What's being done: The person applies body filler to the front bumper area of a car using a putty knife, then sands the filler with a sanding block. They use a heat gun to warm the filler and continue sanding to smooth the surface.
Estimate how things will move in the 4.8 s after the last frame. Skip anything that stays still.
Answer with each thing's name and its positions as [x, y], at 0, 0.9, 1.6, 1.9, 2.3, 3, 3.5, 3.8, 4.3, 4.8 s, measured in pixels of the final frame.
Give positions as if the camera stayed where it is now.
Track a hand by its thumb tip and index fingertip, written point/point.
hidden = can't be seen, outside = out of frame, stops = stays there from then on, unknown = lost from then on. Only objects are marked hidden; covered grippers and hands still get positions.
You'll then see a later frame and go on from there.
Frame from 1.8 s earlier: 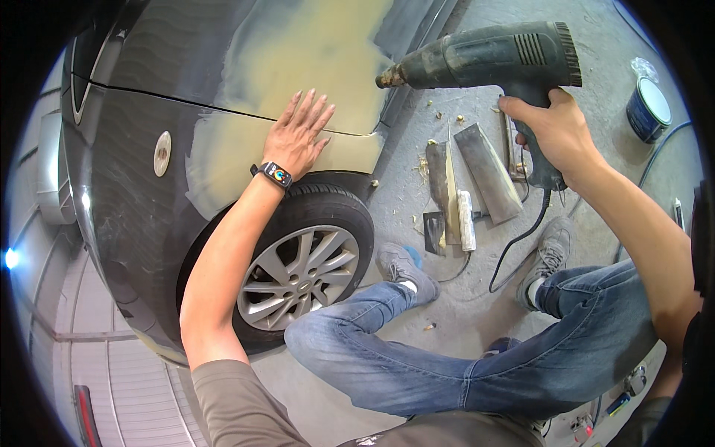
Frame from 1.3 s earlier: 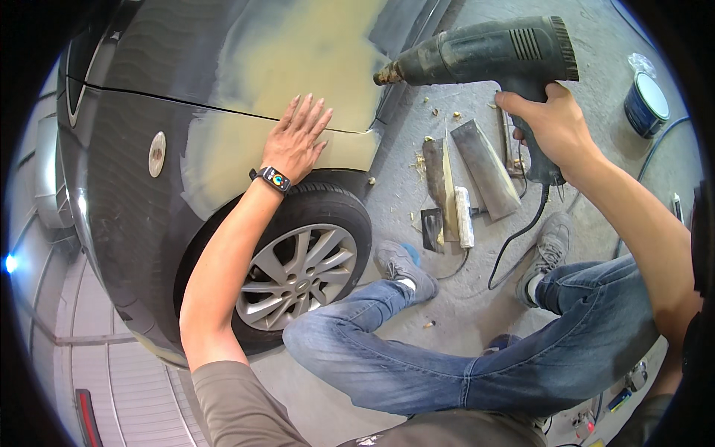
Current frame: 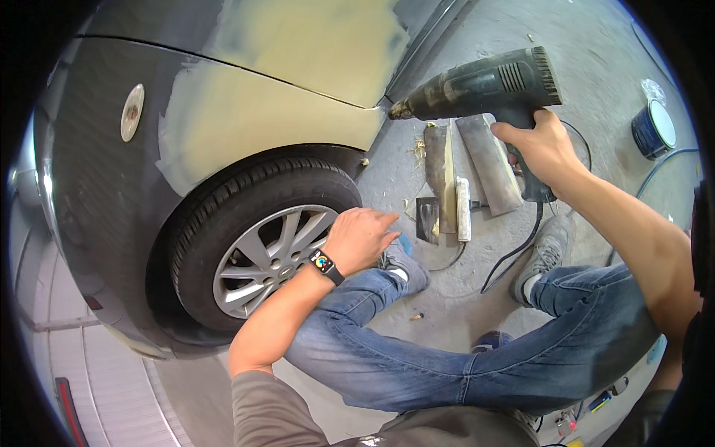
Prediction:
dark gray heat gun: [490, 87] [498, 86] [503, 61] [505, 66] [512, 60] [523, 59] [522, 62] [512, 54] [477, 118] [471, 124]
left hand: [398, 236]/[396, 223] [497, 418]/[534, 419] [295, 112]/[304, 70] [300, 114]/[309, 74] [317, 117]/[331, 78] [324, 123]/[340, 86] [381, 204]/[394, 167] [390, 297]/[416, 276] [380, 260]/[386, 238] [378, 275]/[390, 241]
right hand: [494, 127]/[513, 132] [507, 132]/[525, 134] [507, 110]/[523, 117] [508, 110]/[524, 122] [514, 108]/[530, 119] [523, 105]/[538, 115] [519, 104]/[534, 115] [510, 95]/[521, 105] [478, 148]/[484, 149] [475, 162]/[477, 154]

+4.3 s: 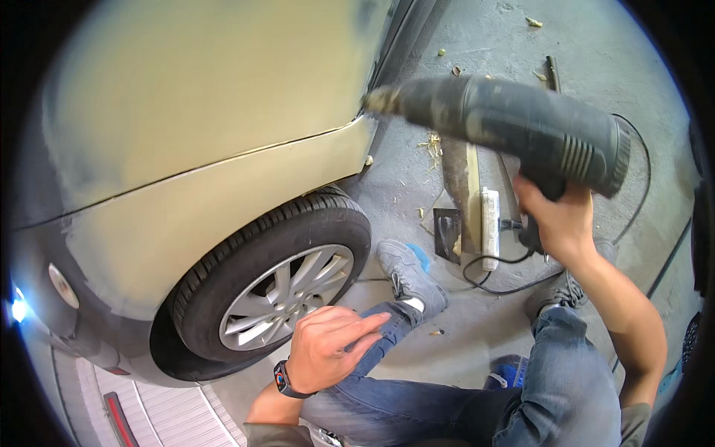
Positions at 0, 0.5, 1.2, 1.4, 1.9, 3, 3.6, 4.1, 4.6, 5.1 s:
dark gray heat gun: [516, 125] [508, 142] [491, 177] [480, 170] [460, 158] [500, 146] [501, 151] [501, 151] [502, 152] [499, 158]
left hand: [378, 339]/[384, 318] [379, 348]/[391, 312] [378, 346]/[391, 303] stops
right hand: [516, 177]/[524, 175] [512, 208]/[516, 195] [511, 246]/[502, 243] [507, 245]/[497, 238] [499, 240]/[489, 228] [505, 201]/[509, 195] [505, 205]/[509, 203] [505, 208]/[508, 200] [505, 209]/[508, 202] [502, 220]/[507, 208]

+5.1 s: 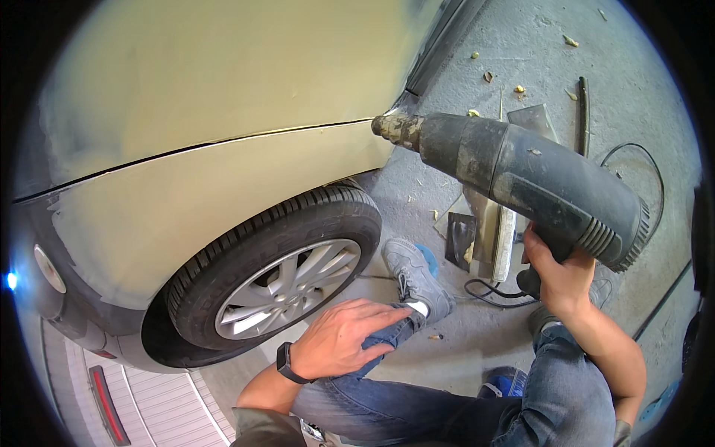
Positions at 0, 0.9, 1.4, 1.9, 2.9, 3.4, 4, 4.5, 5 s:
dark gray heat gun: [532, 173] [540, 164] [541, 162] [508, 172] [523, 174] [545, 154] [551, 152] [563, 160] [571, 159]
left hand: [388, 350]/[408, 309] [387, 350]/[408, 310] [387, 350]/[408, 309] [393, 348]/[412, 307] [391, 348]/[412, 307] [392, 347]/[411, 305] [357, 294]/[371, 242] [277, 66]/outside [271, 63]/outside
right hand: [528, 236]/[532, 224] [534, 220]/[539, 212] [534, 219]/[539, 212] [517, 273]/[510, 250] [525, 252]/[528, 238] [542, 224]/[547, 213] [544, 225]/[545, 214] [553, 228]/[550, 217] [560, 226]/[555, 217]

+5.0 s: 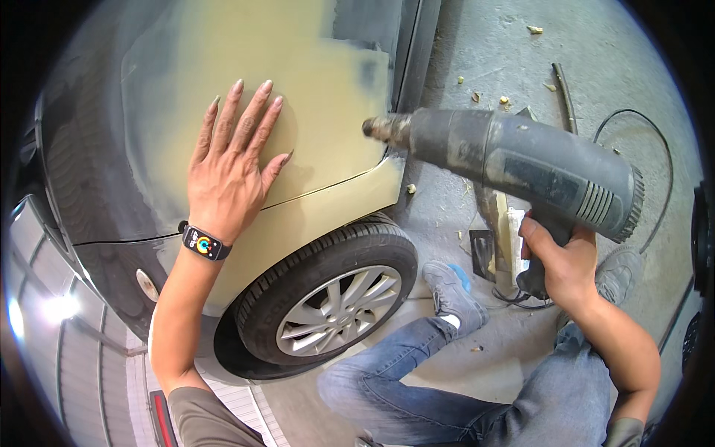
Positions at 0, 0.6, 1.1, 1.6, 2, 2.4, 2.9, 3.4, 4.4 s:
dark gray heat gun: [525, 159] [517, 177] [524, 172] [525, 179] [508, 195] [506, 194] [519, 177] [527, 183] [542, 180]
left hand: [283, 154]/[281, 95] [285, 143]/[281, 83] [305, 267]/[308, 227] [371, 367]/[382, 350] [335, 353]/[357, 356] [323, 345]/[314, 304] [240, 66]/[203, 21] [271, 200]/[235, 140] [294, 241]/[277, 180]
right hand: [525, 223]/[525, 216] [519, 231]/[522, 219] [526, 240]/[529, 227] [533, 247]/[537, 231] [522, 262]/[527, 242] [523, 258]/[526, 242] [526, 248]/[530, 227] [536, 254]/[541, 234] [544, 248]/[548, 236]

